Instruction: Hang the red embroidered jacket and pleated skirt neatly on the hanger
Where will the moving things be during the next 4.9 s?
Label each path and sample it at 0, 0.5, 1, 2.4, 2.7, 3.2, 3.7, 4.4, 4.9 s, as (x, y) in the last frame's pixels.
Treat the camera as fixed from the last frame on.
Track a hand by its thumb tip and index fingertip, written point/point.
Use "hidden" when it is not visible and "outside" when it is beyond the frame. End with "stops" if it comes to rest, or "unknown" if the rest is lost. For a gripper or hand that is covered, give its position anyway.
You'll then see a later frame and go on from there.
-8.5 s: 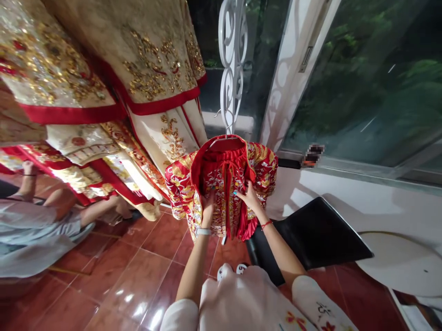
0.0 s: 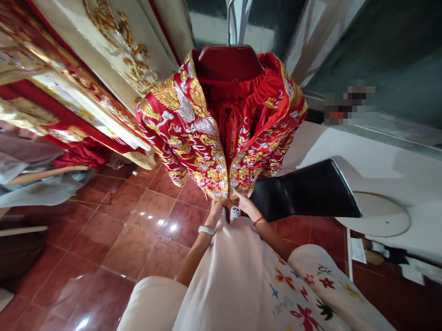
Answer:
red embroidered jacket: (222, 131) (222, 131) (224, 134) (225, 138) (226, 136) (224, 138) (223, 138) (226, 140) (227, 126)
left hand: (227, 197)/(227, 193) (226, 199)/(227, 197) (227, 200)/(227, 200) (228, 198)/(209, 187) (225, 193)/(220, 180) (225, 183)/(216, 171) (230, 179)/(222, 166) (168, 136)/(151, 122) (128, 68)/(139, 89)

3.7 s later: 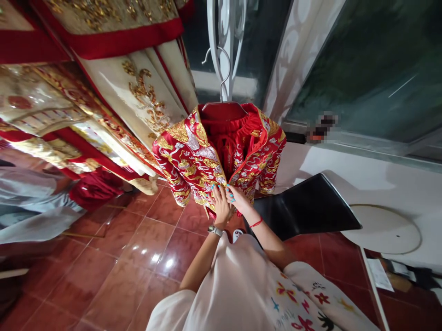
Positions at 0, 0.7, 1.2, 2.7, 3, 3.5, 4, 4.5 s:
red embroidered jacket: (221, 160) (223, 162) (223, 151) (223, 155) stops
left hand: (229, 197)/(221, 185) (175, 162)/(162, 151) (153, 117)/(158, 129) (226, 187)/(223, 186) (223, 187)/(222, 185) (222, 184)/(224, 185) (225, 172)/(226, 173) (184, 168)/(182, 167)
right hand: (225, 184)/(227, 192) (281, 138)/(282, 136) (280, 107)/(277, 114) (224, 180)/(226, 184) (222, 179)/(226, 183) (223, 174)/(229, 183) (222, 158)/(230, 169) (228, 136)/(229, 141)

